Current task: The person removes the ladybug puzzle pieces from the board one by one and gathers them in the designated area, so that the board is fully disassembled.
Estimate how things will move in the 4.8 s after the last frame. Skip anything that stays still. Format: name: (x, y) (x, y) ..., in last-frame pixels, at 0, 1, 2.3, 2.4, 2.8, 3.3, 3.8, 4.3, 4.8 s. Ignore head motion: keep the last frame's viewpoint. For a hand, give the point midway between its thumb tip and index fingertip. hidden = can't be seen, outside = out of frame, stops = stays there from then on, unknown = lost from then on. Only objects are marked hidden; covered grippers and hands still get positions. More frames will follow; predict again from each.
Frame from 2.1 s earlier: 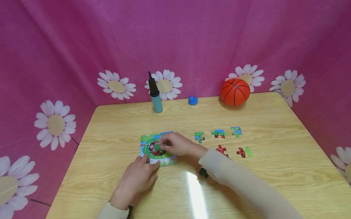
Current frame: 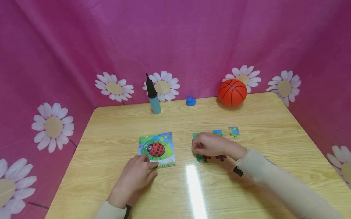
light green and white corner puzzle piece: (169, 161) (167, 162) (180, 154) (185, 156) (214, 169) (240, 173) stops
left hand: (161, 166) (156, 149) stops
right hand: (196, 150) (169, 156) (180, 150) (186, 152) (214, 163) (238, 165) (237, 164) (237, 162) (219, 160)

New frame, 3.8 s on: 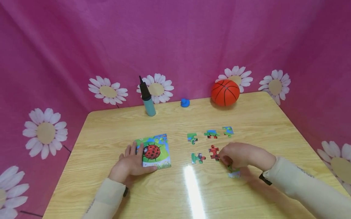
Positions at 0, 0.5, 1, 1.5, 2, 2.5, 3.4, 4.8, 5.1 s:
puzzle edge piece with ladybug legs and grass: (153, 163) (153, 163) (153, 163) (153, 163) (152, 165) (152, 161) (190, 170) (215, 181) (216, 181)
right hand: (231, 163) (231, 161) (214, 160) (173, 161) (158, 163) (158, 160) (189, 165) (210, 172) (197, 164)

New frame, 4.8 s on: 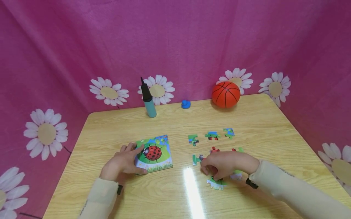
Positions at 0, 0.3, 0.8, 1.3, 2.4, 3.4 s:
dark green and white corner puzzle piece: (141, 166) (141, 166) (141, 166) (141, 166) (143, 163) (196, 184)
right hand: (212, 173) (199, 165) (168, 152) (150, 158) (148, 158) (195, 179)

